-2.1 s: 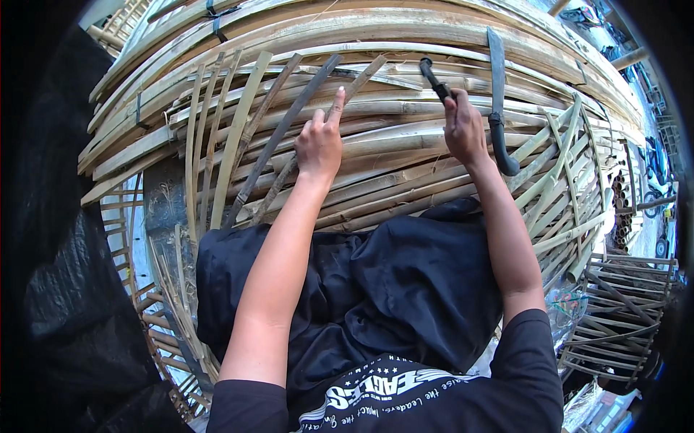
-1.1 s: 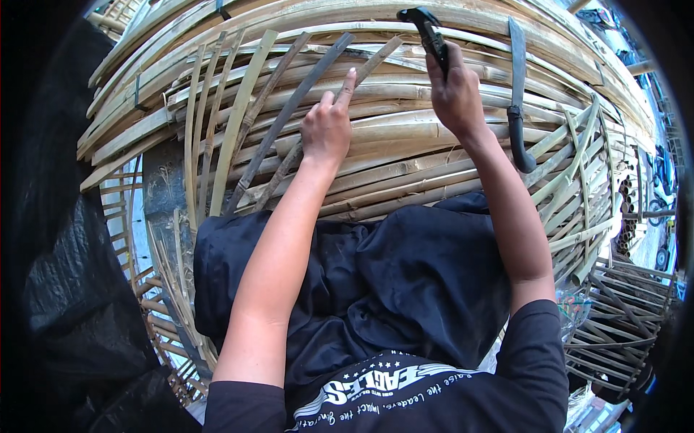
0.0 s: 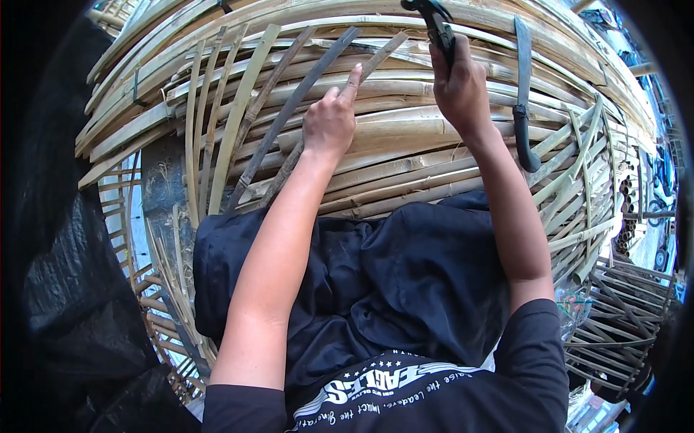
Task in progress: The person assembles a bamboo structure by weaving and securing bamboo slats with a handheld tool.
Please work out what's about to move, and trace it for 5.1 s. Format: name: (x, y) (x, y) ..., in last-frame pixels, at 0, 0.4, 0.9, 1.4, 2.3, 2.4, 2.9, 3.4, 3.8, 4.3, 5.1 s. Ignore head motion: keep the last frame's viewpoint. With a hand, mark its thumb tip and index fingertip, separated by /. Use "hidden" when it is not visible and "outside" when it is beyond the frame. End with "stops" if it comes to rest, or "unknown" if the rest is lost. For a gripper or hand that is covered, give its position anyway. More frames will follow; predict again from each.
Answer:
small black claw hammer: (438, 26) (418, 42) (437, 37) (451, 49) (434, 43) (433, 45) (411, 42) (406, 41) (418, 40) (448, 39) (446, 57)
left hand: (350, 95)/(358, 66) (349, 95)/(358, 67) (344, 97)/(355, 67) (351, 92)/(355, 66) (355, 95)/(356, 68) (355, 94)/(359, 65) (371, 98)/(363, 59) (371, 96)/(359, 58) (375, 101)/(362, 60) (370, 98)/(362, 62) (342, 84)/(343, 63)
right hand: (429, 48)/(442, 47) (421, 59)/(437, 60) (430, 50)/(446, 53) (447, 62)/(463, 64) (428, 59)/(442, 63) (429, 58)/(443, 59) (410, 59)/(426, 57) (405, 56)/(423, 54) (413, 49)/(423, 43) (435, 37)/(441, 39) (437, 65)/(449, 50)

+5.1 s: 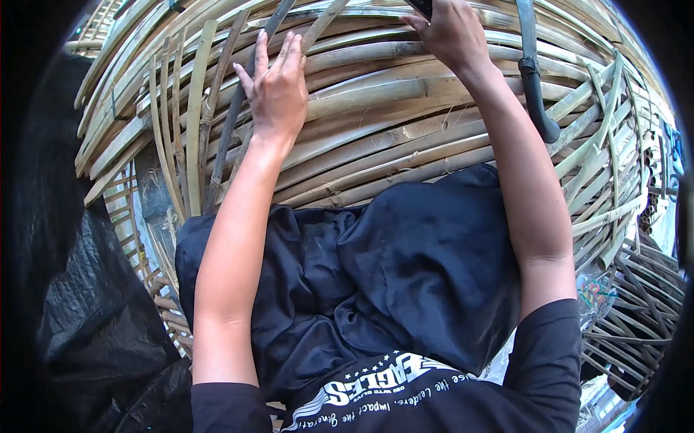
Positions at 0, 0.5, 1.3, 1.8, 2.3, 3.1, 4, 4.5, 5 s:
small black claw hammer: (422, 6) hidden hidden hidden hidden (422, 8) (370, 12) (382, 15) (388, 14)
left hand: (302, 59)/(300, 35) (301, 57)/(300, 35) (272, 64)/(270, 40) (299, 66)/(300, 43) (308, 57)/(313, 24) (322, 61)/(327, 29) stops
right hand: (413, 17)/outside (408, 7)/outside outside (419, 17)/(416, 19) (414, 26)/(416, 26) (403, 7)/(405, 4) (375, 28)/(387, 16) (380, 32)/(395, 22) (387, 31)/(407, 26)

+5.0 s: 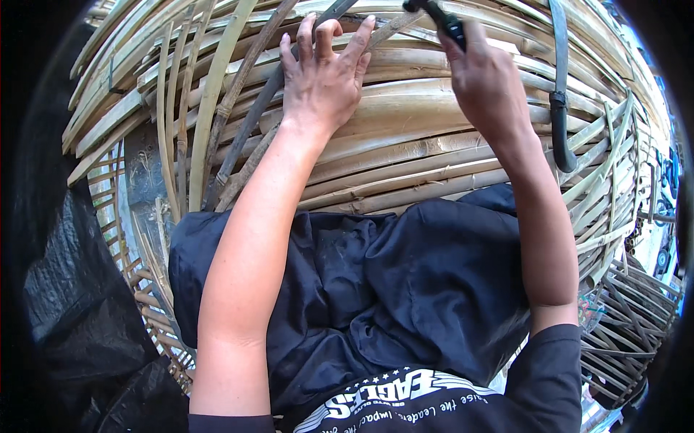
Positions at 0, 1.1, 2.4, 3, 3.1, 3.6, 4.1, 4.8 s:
small black claw hammer: (447, 23) (433, 24) (501, 38) (467, 28) (427, 25) (457, 24) (506, 31) (513, 34)
lattice of joined bamboo slats: (243, 95) (243, 95) (243, 95) (243, 95) (243, 95) (243, 95) (243, 95) (222, 42)
left hand: (366, 57)/(376, 26) (376, 61)/(378, 24) (352, 48)/(360, 17) (355, 48)/(361, 14) (355, 52)/(365, 17) (357, 51)/(368, 14) (343, 44)/(354, 10) (301, 19)/outside
right hand: (444, 39)/(462, 39) (437, 42)/(456, 43) (494, 27)/(497, 31) (452, 23)/outside (441, 41)/(444, 20) (448, 27)/(459, 6) (490, 34)/(503, 32) outside/(488, 1)

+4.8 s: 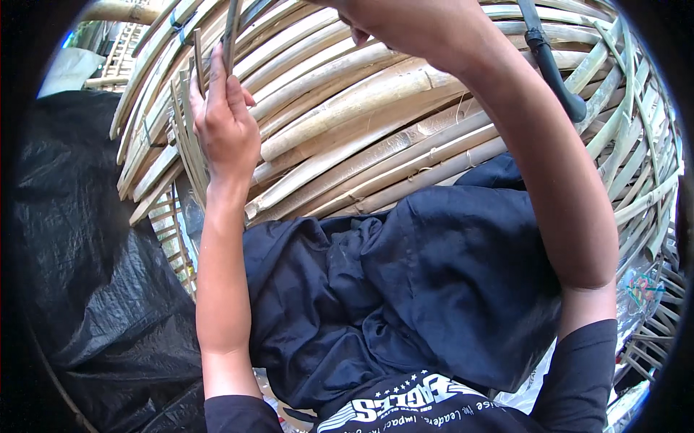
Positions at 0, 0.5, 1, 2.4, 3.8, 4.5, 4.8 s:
lattice of joined bamboo slats: (208, 103) (211, 113) (220, 129) (82, 186) (73, 140) hidden (48, 327)
left hand: (238, 75)/(225, 42) (267, 82)/(233, 45) (253, 165)/(191, 149) (145, 183)/(137, 170) (65, 183)/(60, 167) (156, 237)/(176, 201) (167, 263)/(182, 201)
right hand: outside (335, 1)/(354, 3) outside unknown

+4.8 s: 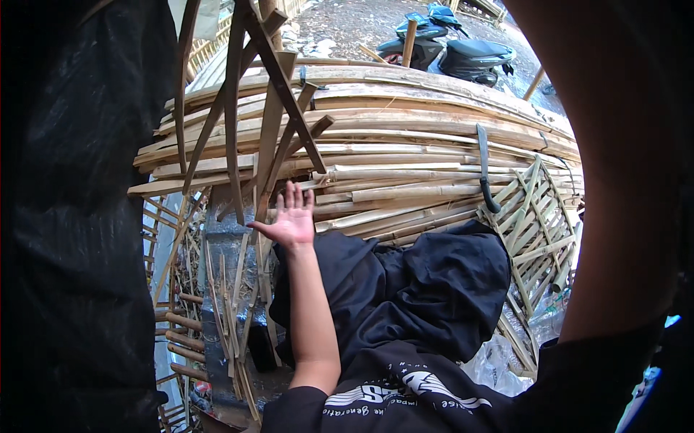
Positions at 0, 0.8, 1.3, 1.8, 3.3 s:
small black claw hammer: hidden (478, 65) (473, 162) (460, 175) (458, 172)
lattice of joined bamboo slats: (258, 114) (339, 143) (352, 169) (353, 176) (360, 170)
left hand: (248, 222)/(281, 193) (218, 184)/(231, 172) (253, 137)/(261, 137) (276, 136)/(277, 147) (402, 182)/(401, 173)
right hand: (561, 56)/(561, 62) (468, 34)/(469, 41) (458, 159)/(463, 164) (449, 172)/(451, 176) (448, 167)/(449, 172)

